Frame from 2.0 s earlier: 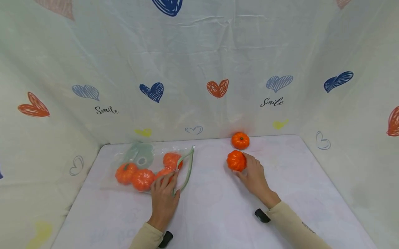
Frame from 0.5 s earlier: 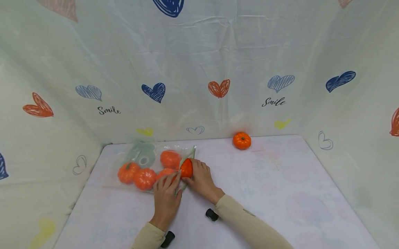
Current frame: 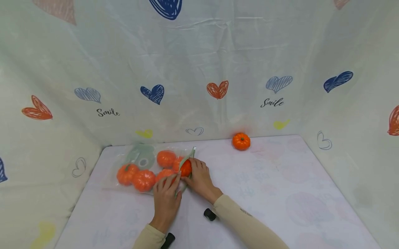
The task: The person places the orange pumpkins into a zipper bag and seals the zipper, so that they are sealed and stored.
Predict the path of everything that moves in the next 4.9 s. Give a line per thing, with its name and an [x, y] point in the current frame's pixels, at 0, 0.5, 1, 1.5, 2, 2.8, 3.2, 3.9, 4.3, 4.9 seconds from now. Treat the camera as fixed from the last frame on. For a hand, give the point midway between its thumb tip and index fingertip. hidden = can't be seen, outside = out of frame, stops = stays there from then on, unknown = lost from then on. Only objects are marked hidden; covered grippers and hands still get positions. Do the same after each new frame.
small orange pumpkin: [183, 166] [181, 164] [173, 162] stops
small orange pumpkin: [241, 142] [241, 142] [241, 142] [241, 142] [241, 142] [239, 143] [228, 152] [198, 172] [189, 174] [183, 169]
right hand: [183, 170] [184, 171] [196, 165] [231, 151] [244, 145] [242, 146] [230, 155] [198, 176] [189, 177] [182, 171]

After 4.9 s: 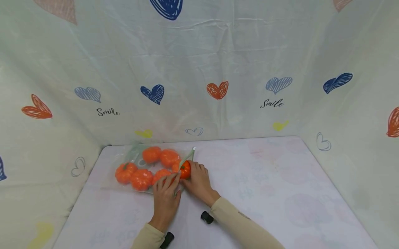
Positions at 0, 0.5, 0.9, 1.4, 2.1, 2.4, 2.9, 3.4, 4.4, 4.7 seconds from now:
left hand: [177, 184] [177, 184] [178, 184] [179, 185] [180, 189] [181, 192] [183, 181] [179, 158] [187, 147] [188, 147]
right hand: [181, 172] [181, 170] [182, 170] [181, 169] [188, 169] [191, 167] [196, 161] [197, 157] [195, 154] [194, 154]

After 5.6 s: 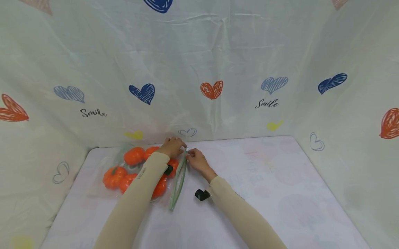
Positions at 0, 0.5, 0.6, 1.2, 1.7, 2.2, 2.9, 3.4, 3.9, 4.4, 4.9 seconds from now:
left hand: [182, 151] [182, 151] [182, 150] [181, 151] [181, 151] [181, 150] [177, 145] [176, 145] [174, 142] stops
right hand: [184, 156] [183, 155] [183, 155] [182, 154] [182, 154] [183, 157] [181, 167] [179, 174] [179, 186] [179, 195] [178, 203]

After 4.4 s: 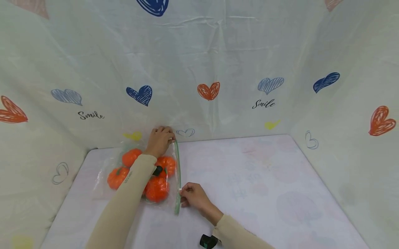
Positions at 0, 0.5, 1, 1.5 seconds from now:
right hand: [177, 196] [177, 203] [178, 212] [180, 214]

